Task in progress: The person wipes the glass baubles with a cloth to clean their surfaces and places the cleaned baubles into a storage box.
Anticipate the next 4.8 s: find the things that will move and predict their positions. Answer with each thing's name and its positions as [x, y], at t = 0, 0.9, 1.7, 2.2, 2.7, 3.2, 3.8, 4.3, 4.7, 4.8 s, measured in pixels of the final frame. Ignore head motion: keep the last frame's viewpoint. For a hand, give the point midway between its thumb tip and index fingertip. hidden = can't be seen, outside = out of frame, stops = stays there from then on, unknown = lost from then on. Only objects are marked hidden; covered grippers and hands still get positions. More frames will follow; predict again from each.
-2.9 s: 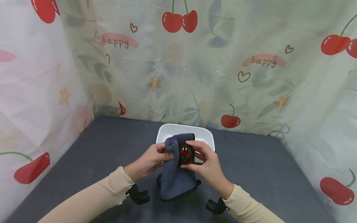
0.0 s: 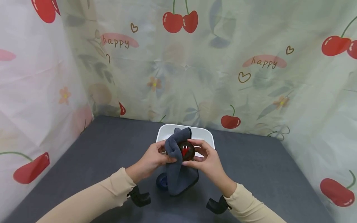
right hand: [186, 150] [185, 153] [185, 152] [186, 150] [186, 153] [185, 153] [186, 149] [184, 152] [181, 153] [181, 155]

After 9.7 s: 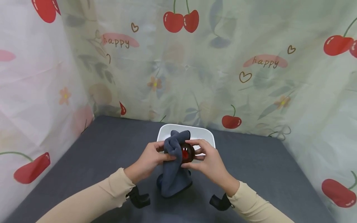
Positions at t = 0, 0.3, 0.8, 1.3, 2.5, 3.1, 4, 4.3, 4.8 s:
dark red glass bauble: [187, 152] [188, 151] [188, 153] [187, 152] [189, 152] [190, 152] [187, 161] [188, 154] [190, 155]
right hand: [184, 152] [185, 150] [187, 153] [185, 151] [187, 151] [187, 152] [186, 160] [187, 153] [188, 155]

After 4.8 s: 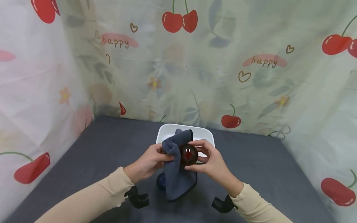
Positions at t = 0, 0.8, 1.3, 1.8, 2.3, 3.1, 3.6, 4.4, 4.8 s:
dark blue-gray cloth: [176, 167] [175, 169] [176, 168] [175, 169] [173, 168] [173, 168] [171, 172] [176, 170] [172, 166]

